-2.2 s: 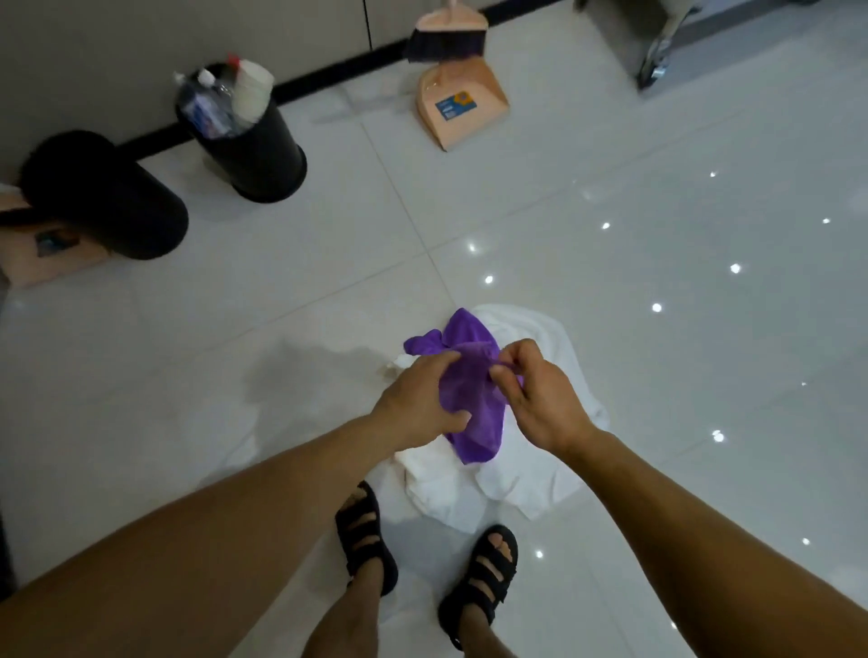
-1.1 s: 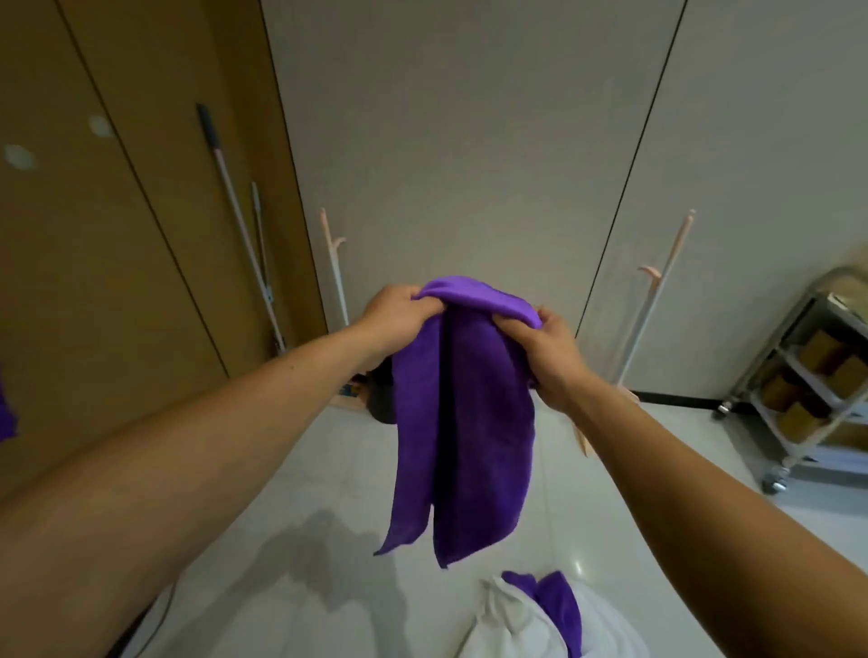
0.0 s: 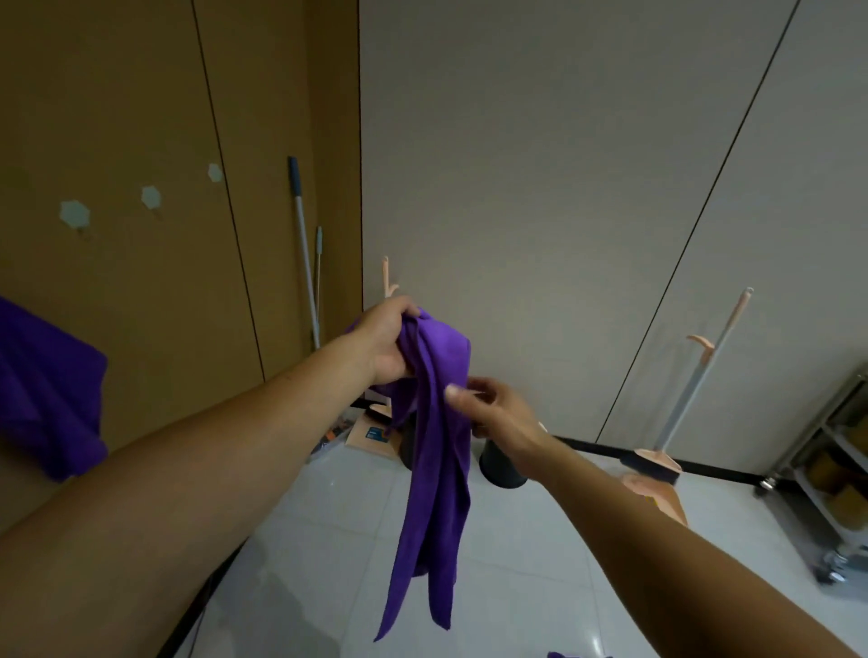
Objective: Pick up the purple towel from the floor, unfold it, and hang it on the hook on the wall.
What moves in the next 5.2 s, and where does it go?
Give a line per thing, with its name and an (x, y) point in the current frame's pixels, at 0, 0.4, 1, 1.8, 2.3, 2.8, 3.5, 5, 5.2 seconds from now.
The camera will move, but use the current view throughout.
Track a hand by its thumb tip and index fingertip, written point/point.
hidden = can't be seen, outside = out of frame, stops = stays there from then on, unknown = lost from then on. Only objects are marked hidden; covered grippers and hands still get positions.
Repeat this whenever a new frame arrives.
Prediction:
purple towel: (434, 454) (423, 431) (390, 463) (370, 446) (387, 420) (399, 350) (264, 306) (150, 284) (152, 291)
left hand: (423, 318)/(433, 318) (416, 348)/(420, 346) (333, 394)/(350, 385) (288, 360)/(283, 366) (284, 355)/(281, 358) (311, 343)/(301, 337) (161, 265)/(156, 268) (88, 260)/(83, 278) (91, 262)/(51, 270)
right hand: (441, 394)/(450, 390) (458, 349)/(451, 366) (443, 372)/(446, 377) (491, 349)/(490, 363) (486, 346)/(485, 355) (438, 313)/(446, 307) (289, 241)/(288, 247) (94, 244)/(120, 253) (110, 257)/(115, 243)

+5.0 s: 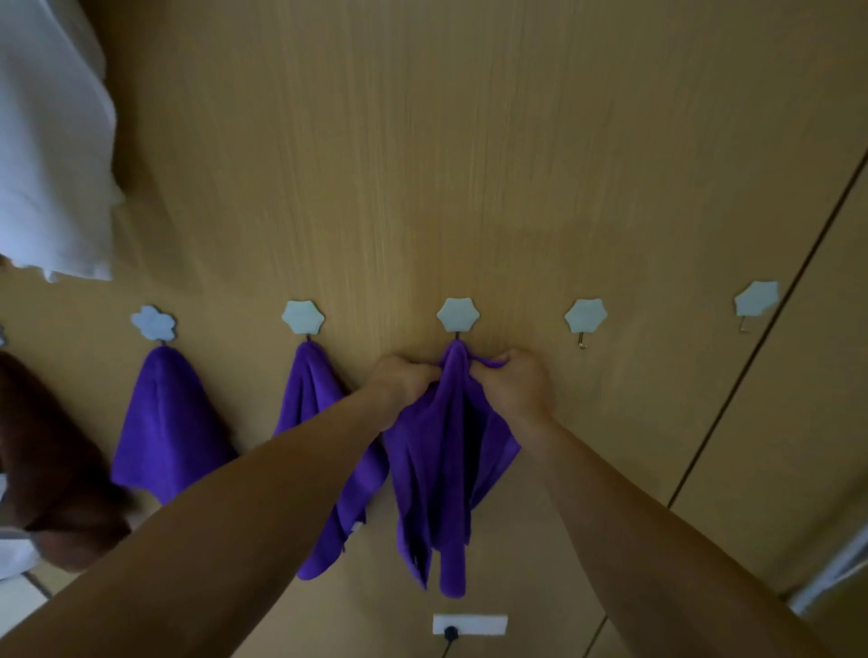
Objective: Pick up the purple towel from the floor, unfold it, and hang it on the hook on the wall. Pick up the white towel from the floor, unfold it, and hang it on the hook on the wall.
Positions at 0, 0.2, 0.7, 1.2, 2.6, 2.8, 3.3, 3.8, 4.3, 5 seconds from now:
purple towel: (450, 454) (448, 464) (456, 460) (457, 483) (438, 451) (384, 454) hidden hidden hidden hidden
left hand: (447, 369)/(433, 383) (446, 374)/(410, 363) (454, 415)/(440, 373) (432, 427)/(447, 403) (433, 450)/(431, 431) (429, 521)/(432, 473) outside unknown
right hand: (465, 353)/(483, 376) (474, 375)/(497, 358) (455, 416)/(471, 367) (478, 442)/(472, 410) (464, 461)/(475, 434) (464, 522)/(495, 499) outside unknown

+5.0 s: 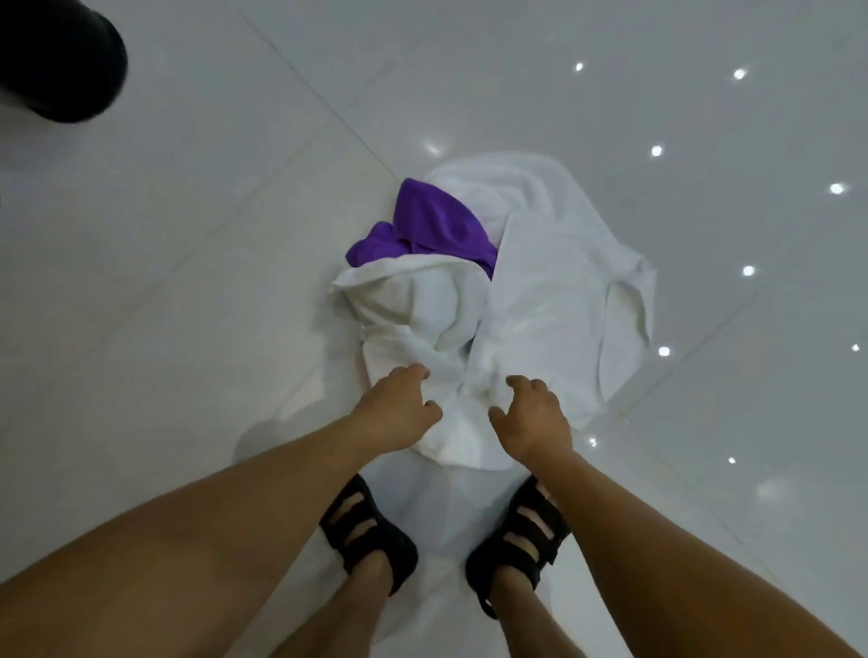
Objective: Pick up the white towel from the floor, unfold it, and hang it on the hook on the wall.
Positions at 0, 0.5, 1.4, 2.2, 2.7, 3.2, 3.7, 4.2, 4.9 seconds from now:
left hand: (438, 400)/(423, 365) (464, 394)/(453, 369) unknown
right hand: (494, 406)/(511, 379) (518, 381)/(521, 389) unknown

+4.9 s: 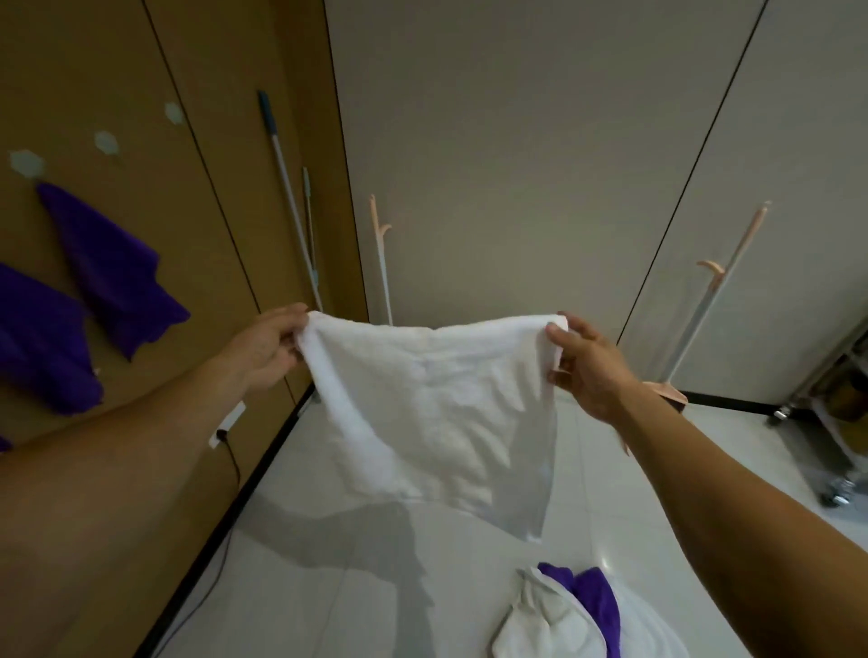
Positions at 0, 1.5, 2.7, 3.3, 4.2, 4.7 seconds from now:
white towel: (441, 414) (294, 249) outside outside outside outside
left hand: (309, 322)/(312, 310) (196, 199)/(193, 197) outside outside outside outside
right hand: (543, 330)/(545, 322) (348, 188)/(344, 179) outside outside outside outside

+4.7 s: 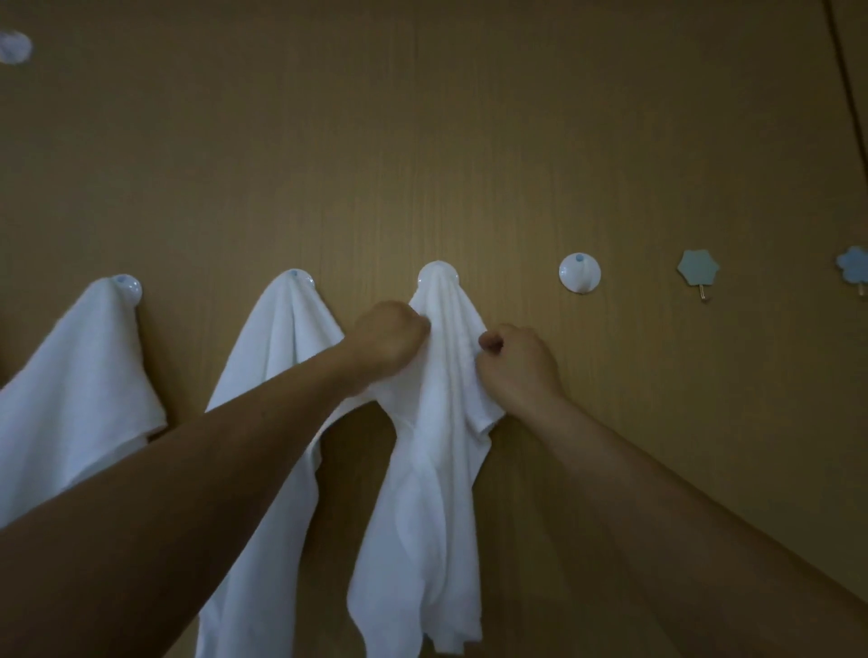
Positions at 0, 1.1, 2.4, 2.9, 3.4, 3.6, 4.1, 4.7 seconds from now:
white towel: (431, 461) (464, 448) hidden hidden hidden hidden hidden hidden
left hand: (423, 320)/(419, 342) (448, 597)/(439, 579) unknown
right hand: (480, 350)/(482, 333) (488, 612)/(501, 602) unknown

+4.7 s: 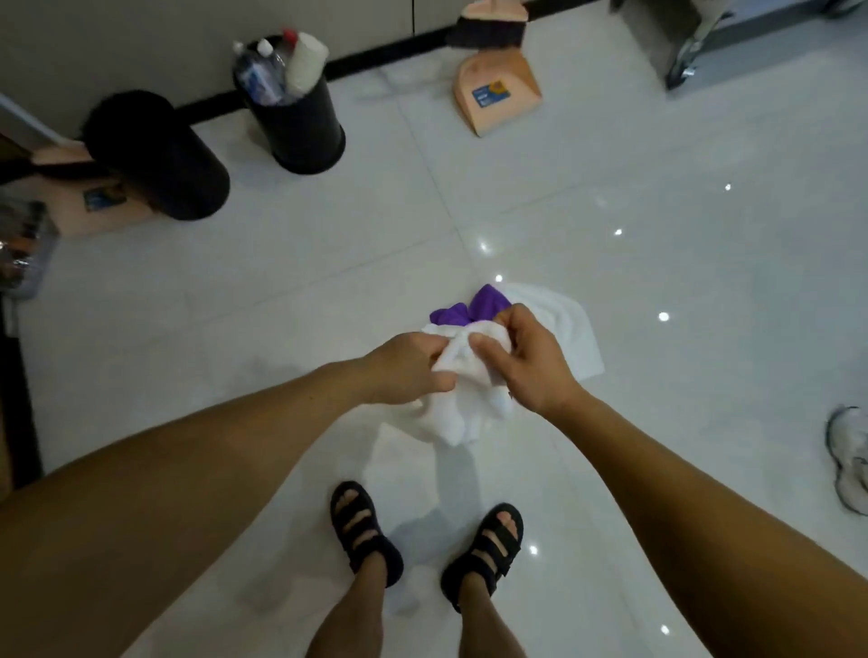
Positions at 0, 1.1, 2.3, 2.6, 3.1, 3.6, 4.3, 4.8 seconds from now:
white towel: (468, 380) hidden outside hidden hidden outside outside hidden

